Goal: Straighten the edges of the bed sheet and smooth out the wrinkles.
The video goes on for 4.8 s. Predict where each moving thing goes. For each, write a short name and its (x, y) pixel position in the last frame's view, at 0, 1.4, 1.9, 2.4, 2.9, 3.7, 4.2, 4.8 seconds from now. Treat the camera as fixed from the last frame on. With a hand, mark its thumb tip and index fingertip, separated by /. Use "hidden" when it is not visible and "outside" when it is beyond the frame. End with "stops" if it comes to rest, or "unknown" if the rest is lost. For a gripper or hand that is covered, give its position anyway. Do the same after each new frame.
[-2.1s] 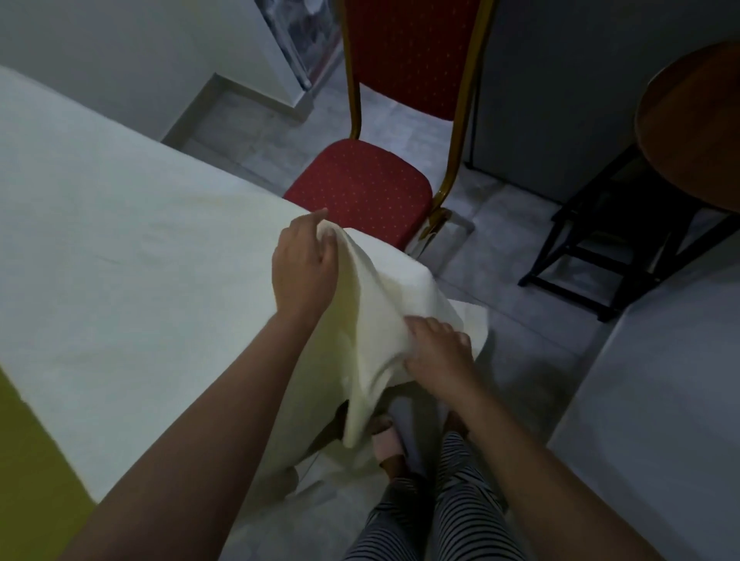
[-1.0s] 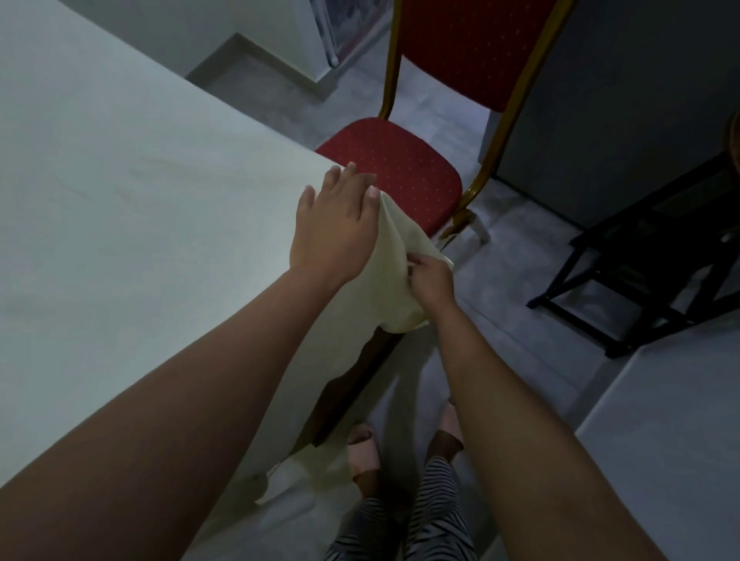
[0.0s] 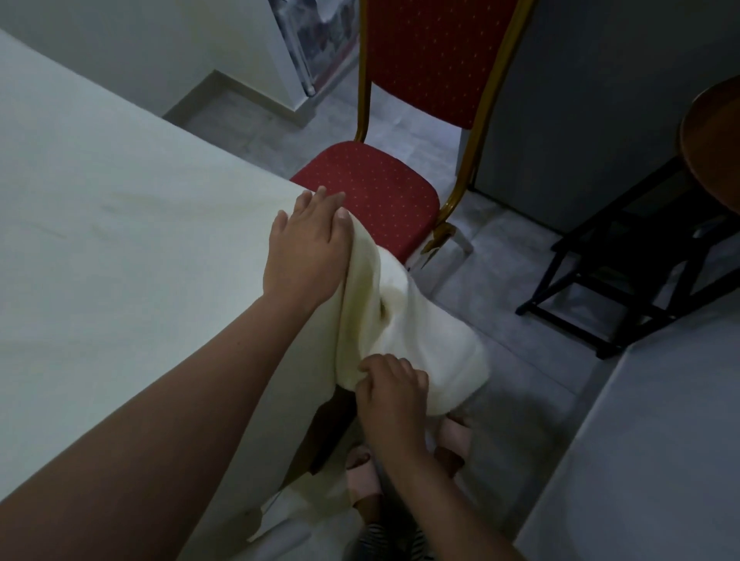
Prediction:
cream bed sheet: (139, 260) (120, 265) (129, 267) (140, 261) (164, 251) (167, 248) (143, 262) outside
left hand: (337, 209)/(340, 192) (338, 211)/(340, 191) (336, 210)/(338, 191) (335, 211)/(340, 192) (336, 210)/(339, 187) (334, 209)/(339, 187) (337, 211)/(339, 191) (254, 286)/(251, 250)
right hand: (365, 379)/(359, 367) (426, 270)/(422, 263) (400, 320)/(397, 314) (375, 366)/(381, 336) (440, 321)/(435, 321) (404, 346)/(401, 337) (352, 317)/(369, 299) (339, 294)/(335, 273)

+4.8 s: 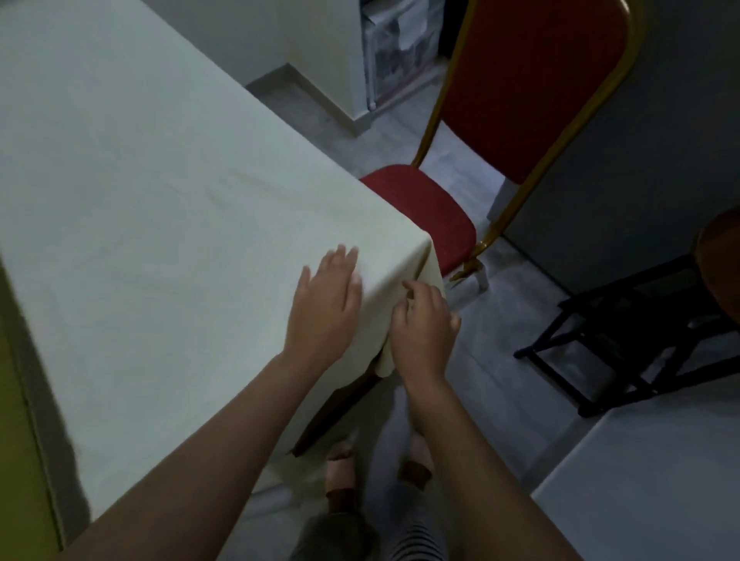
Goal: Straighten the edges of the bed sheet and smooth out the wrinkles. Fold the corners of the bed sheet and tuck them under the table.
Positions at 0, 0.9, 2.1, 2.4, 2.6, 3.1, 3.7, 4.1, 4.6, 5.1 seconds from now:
cream bed sheet: (162, 226) (97, 251) (124, 249) (126, 245) (139, 236) (149, 223) (152, 225) (137, 115) stops
left hand: (352, 276)/(351, 247) (132, 520)/(125, 534) (176, 537)/(126, 545) (167, 536)/outside (189, 523)/(141, 536) (173, 532)/(169, 520) outside/(178, 552) outside outside outside
right hand: (406, 299)/(405, 281) (194, 427)/(190, 389) (246, 398)/(229, 367) (252, 401)/(233, 364) (258, 408)/(235, 368) (250, 397)/(237, 366) (172, 456)/(168, 434) outside outside outside

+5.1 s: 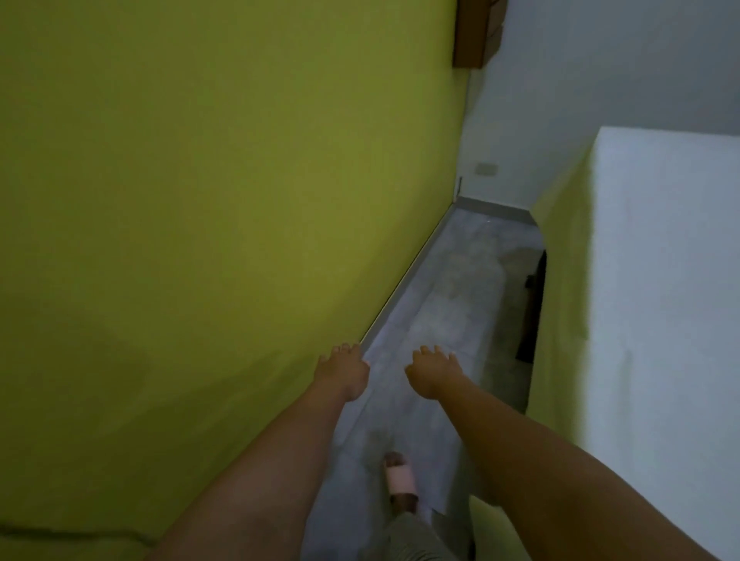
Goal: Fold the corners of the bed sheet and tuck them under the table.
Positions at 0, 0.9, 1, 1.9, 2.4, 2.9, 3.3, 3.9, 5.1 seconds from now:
cream bed sheet: (659, 330) (659, 330) (659, 330) (659, 330) (659, 330) (659, 330) (659, 330) (710, 337) (711, 336)
left hand: (364, 359)/(354, 344) (456, 177)/(451, 173) (460, 163)/(456, 161) (551, 106)/(553, 105) (622, 110)/(632, 112) (662, 131)/(684, 132) (650, 141)/(664, 150) (607, 134)/(611, 147) (600, 125)/(590, 137)
right hand: (412, 362)/(418, 350) (494, 193)/(502, 191) (497, 179)/(506, 179) (578, 118)/(593, 117) (634, 124)/(656, 126) (635, 130)/(656, 134) (615, 130)/(626, 138) (585, 135)/(588, 145) (595, 151)/(591, 152)

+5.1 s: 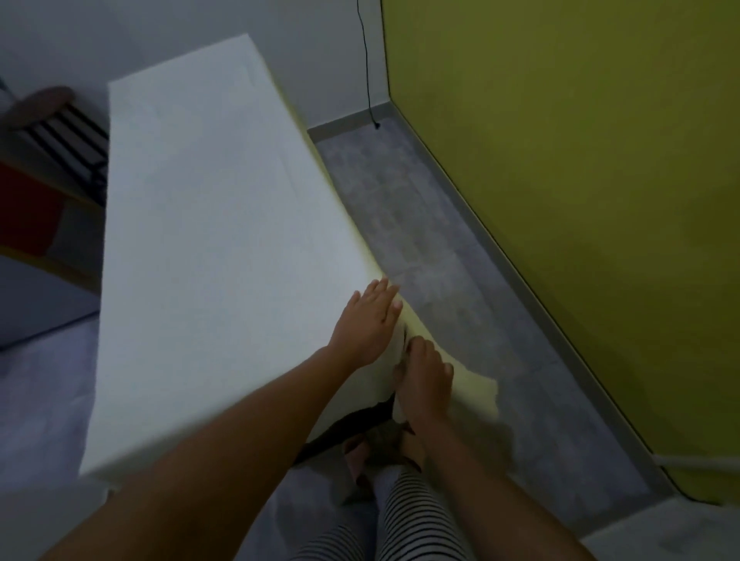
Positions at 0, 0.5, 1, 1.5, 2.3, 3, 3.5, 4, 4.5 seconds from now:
cream bed sheet: (220, 254) (225, 238) (227, 237) (223, 233) (220, 259) (232, 283) (238, 286) (179, 249) (153, 251)
left hand: (397, 299)/(396, 281) (398, 302)/(400, 291) (396, 303)/(399, 291) (397, 303)/(399, 292) (397, 302)/(400, 294) (395, 303)/(399, 284) (398, 304)/(400, 284) (311, 310)/(321, 291) (167, 401)/(164, 375)
right hand: (401, 360)/(405, 353) (452, 333)/(453, 340) (427, 350)/(433, 351) (455, 354)/(456, 356) (440, 371)/(441, 373) (418, 353)/(413, 365) (418, 368)/(412, 382) (401, 398)/(399, 409) (283, 352)/(275, 342)

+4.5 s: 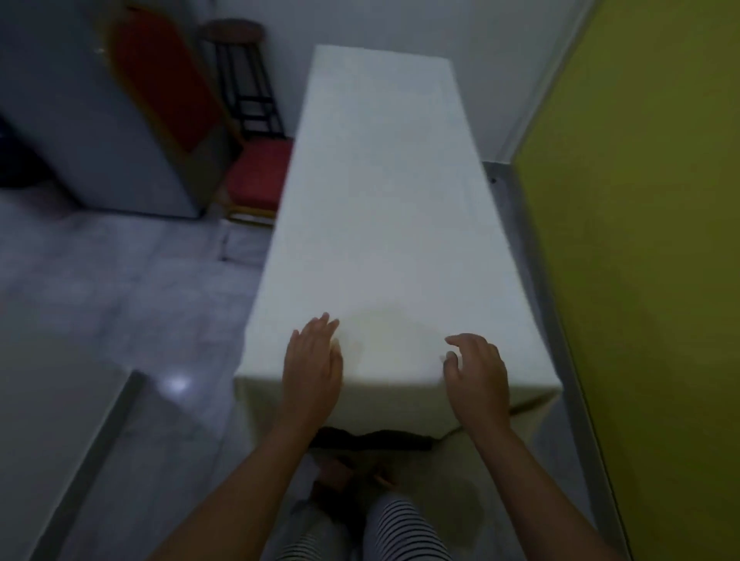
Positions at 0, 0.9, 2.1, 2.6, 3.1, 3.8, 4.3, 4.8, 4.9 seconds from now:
cream bed sheet: (387, 220) (385, 230) (385, 250) (394, 258) (404, 247) (417, 224) (394, 214) (364, 206) (362, 205)
left hand: (331, 348)/(335, 324) (241, 390)/(243, 381) (271, 420)/(272, 430) (264, 417)/(267, 423) (319, 434)/(311, 430) (217, 416)/(232, 417) (273, 311)/(278, 291) (280, 303)/(291, 276) (285, 302)/(298, 276)
right hand: (453, 360)/(447, 347) (337, 373)/(336, 364) (328, 374)/(318, 340) (352, 382)/(342, 345) (353, 383)/(343, 347) (324, 354)/(318, 326) (295, 324)/(309, 302) (287, 330)/(315, 308) (286, 329)/(315, 309)

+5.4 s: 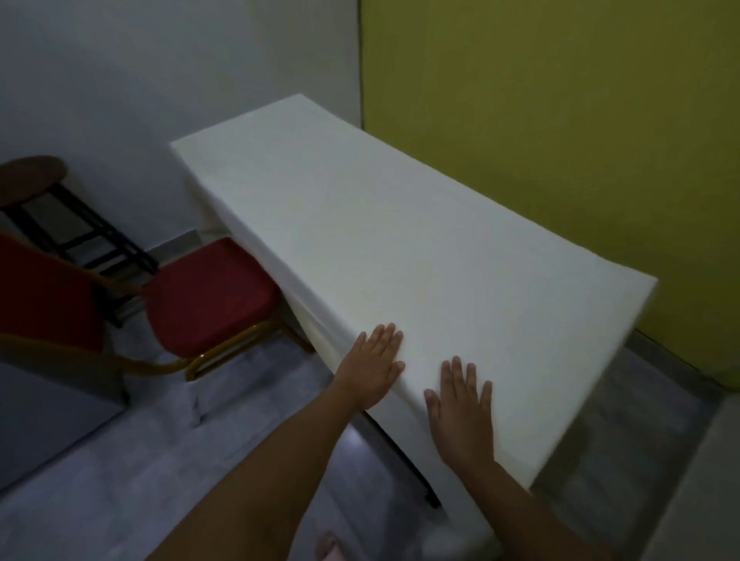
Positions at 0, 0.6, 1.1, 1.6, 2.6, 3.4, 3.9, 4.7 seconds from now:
cream bed sheet: (399, 254) (379, 235) (373, 228) (329, 205) (335, 207) (343, 219) (322, 197) (303, 173)
left hand: (400, 359)/(397, 328) (406, 316)/(409, 290) (360, 265)/(366, 244) (286, 214)/(294, 197) (350, 245)/(366, 227) (372, 274)/(389, 257) (293, 196)/(304, 183) (187, 159)/(187, 149)
right hand: (430, 389)/(449, 361) (474, 345)/(503, 335) (385, 294)/(411, 281) (315, 246)/(334, 237) (381, 268)/(409, 265) (436, 374)/(470, 390) (334, 216)/(359, 214) (190, 181)/(201, 170)

